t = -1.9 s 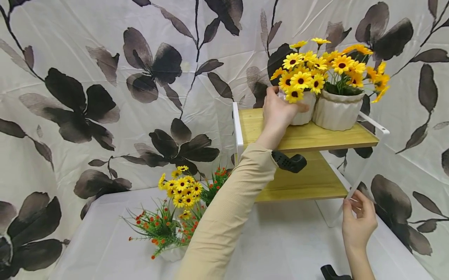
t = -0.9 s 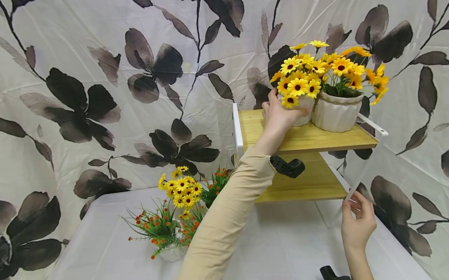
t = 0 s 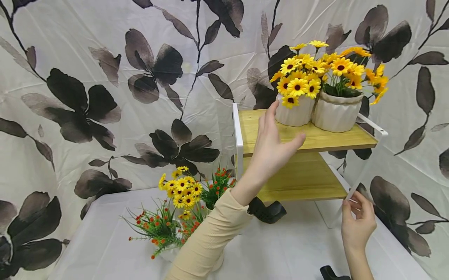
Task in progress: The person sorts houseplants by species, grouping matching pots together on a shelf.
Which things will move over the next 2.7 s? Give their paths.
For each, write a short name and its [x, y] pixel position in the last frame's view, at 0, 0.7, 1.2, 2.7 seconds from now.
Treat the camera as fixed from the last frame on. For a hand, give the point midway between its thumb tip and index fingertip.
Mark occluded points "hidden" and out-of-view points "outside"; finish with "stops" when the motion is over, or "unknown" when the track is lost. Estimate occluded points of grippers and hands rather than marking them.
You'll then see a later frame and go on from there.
left hand: [283, 117] [263, 155] [214, 169] [131, 177]

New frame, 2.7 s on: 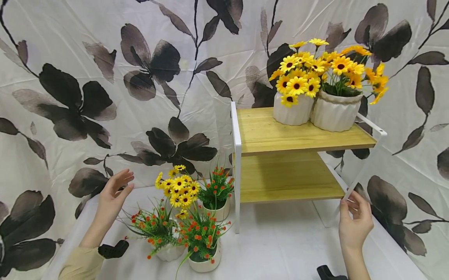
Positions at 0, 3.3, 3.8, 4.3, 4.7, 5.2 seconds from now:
yellow daisies in white ribbed pot: [180, 203] hidden hidden hidden [130, 186] [125, 179]

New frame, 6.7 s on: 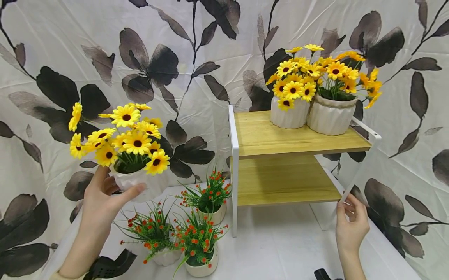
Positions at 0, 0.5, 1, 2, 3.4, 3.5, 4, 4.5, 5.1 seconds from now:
yellow daisies in white ribbed pot: [130, 159] [146, 150] [166, 137] [219, 104] [262, 87] [264, 88] [266, 90] [268, 96] [268, 99]
left hand: [128, 168] [143, 159] [162, 148] [201, 123] [243, 111] [245, 111] [247, 113] [250, 118] [250, 120]

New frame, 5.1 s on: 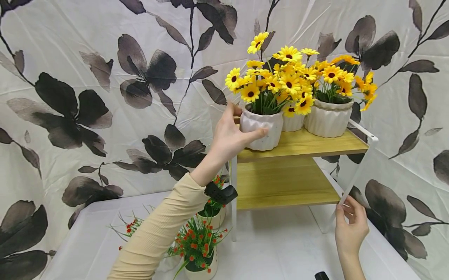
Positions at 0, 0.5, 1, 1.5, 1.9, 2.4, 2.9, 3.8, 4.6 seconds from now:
left hand: [248, 123] [245, 124] [240, 120] [225, 127] [215, 137] [197, 159] [169, 191] [108, 236] [129, 253]

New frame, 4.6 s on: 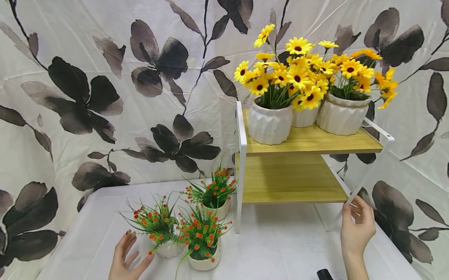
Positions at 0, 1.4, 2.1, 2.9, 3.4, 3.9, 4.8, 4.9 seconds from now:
orange-red flowering grass in white ribbed pot: [161, 231] [161, 231] [157, 231] [142, 226] [135, 221] [144, 220] [209, 223] [219, 223]
left hand: [136, 239] [155, 237] [153, 237] [137, 232] [130, 227] [141, 227] [206, 230] [214, 232]

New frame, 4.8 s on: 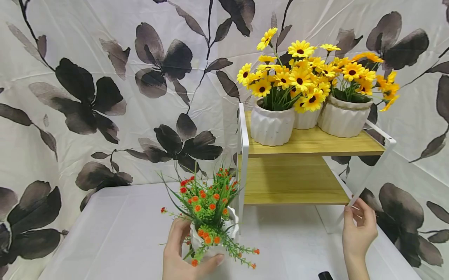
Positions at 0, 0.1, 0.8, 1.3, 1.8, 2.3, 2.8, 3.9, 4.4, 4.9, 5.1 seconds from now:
orange-red flowering grass in white ribbed pot: [211, 222] [221, 222] [268, 216] [288, 202] [304, 190] [310, 182] [317, 177] [322, 169] [325, 167] stops
left hand: [207, 230] [216, 232] [259, 225] [279, 212] [292, 197] [299, 188] [305, 178] [314, 165] [317, 161] [316, 162] [317, 166]

